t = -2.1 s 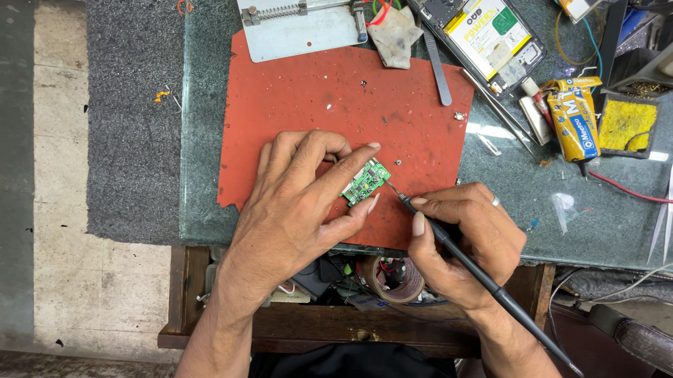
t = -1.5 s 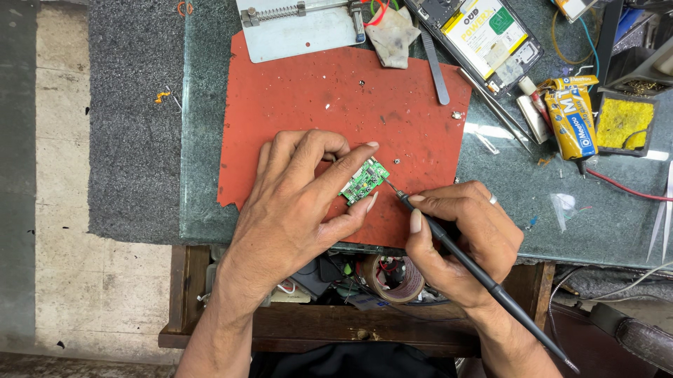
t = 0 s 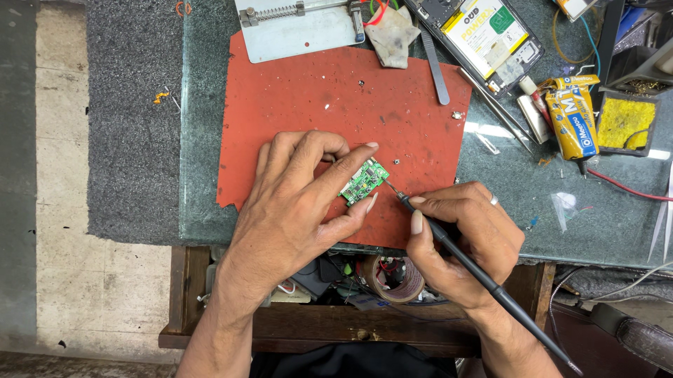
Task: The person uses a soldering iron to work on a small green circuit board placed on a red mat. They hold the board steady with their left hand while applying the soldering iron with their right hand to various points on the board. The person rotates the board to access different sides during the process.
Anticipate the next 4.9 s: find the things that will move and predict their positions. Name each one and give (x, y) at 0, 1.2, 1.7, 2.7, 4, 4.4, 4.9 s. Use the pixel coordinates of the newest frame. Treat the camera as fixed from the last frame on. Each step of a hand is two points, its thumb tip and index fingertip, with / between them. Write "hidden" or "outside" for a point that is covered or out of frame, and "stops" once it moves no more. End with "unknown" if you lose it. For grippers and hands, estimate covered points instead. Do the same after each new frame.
small green circuit board: (363, 182) (351, 170) (355, 161) (350, 135) stops
black soldering iron: (477, 273) (487, 245) (485, 225) (447, 249) (439, 249) stops
left hand: (376, 209)/(373, 153) (358, 194)/(353, 142) (353, 185)/(355, 139) (341, 159)/(346, 111) (340, 167)/(344, 118) stops
right hand: (418, 213)/(424, 206) (450, 192)/(452, 182) (430, 181)/(436, 169) (410, 200)/(420, 191) (407, 203)/(415, 193) stops

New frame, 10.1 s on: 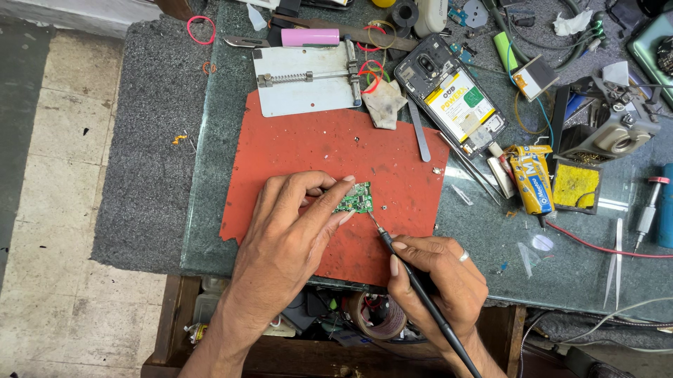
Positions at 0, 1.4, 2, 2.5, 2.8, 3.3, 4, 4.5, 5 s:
small green circuit board: (352, 198) (354, 198) (354, 197) (354, 197) (354, 197) (354, 198) (353, 200) (352, 222) (352, 222)
black soldering iron: (425, 298) (427, 298) (426, 298) (427, 298) (427, 297) (429, 297) (425, 301) (434, 297) (457, 310)
left hand: (347, 223)/(352, 186) (347, 224)/(353, 185) (348, 224)/(354, 185) (348, 224)/(354, 184) (348, 224)/(354, 184) (348, 224)/(353, 185) (349, 223)/(353, 182) (336, 222)/(335, 202) (414, 306)/(417, 300)
right hand: (394, 257)/(401, 247) (397, 257)/(402, 249) (396, 256)/(402, 249) (396, 256)/(403, 248) (397, 255)/(404, 247) (400, 255)/(407, 248) (396, 258)/(401, 250) (409, 257)/(417, 248) (425, 261)/(433, 251)

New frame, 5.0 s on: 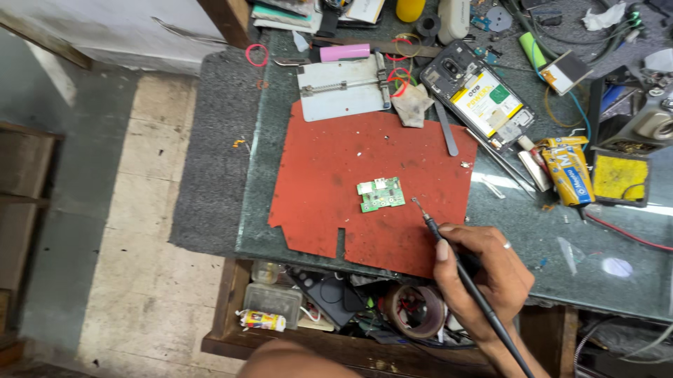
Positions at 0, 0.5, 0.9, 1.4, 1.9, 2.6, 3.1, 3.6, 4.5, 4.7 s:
small green circuit board: (381, 194) (381, 194) (381, 194) (381, 194) (381, 194) (381, 194) (381, 194) (381, 194) (363, 194) (366, 194)
black soldering iron: (475, 293) (476, 296) (465, 301) (463, 310) (456, 307) (462, 303) (457, 303) (452, 298) (444, 293) (444, 294)
left hand: (428, 281)/(430, 274) (436, 276)/(435, 271) (432, 268)/(429, 263) (427, 255)/(420, 253) (422, 249)/(415, 248) (437, 241)/(431, 245) (420, 242)/(424, 231) (427, 280)/(419, 264) (354, 210)/(346, 179) (357, 211)/(349, 180)
right hand: (442, 244)/(451, 234) (442, 246)/(451, 236) (435, 247)/(444, 239) (431, 253)/(442, 245) (428, 255)/(437, 247) (429, 250)/(440, 240) (427, 251)/(438, 241) (417, 263)/(432, 242) (415, 249)/(425, 242) (417, 249)/(426, 244)

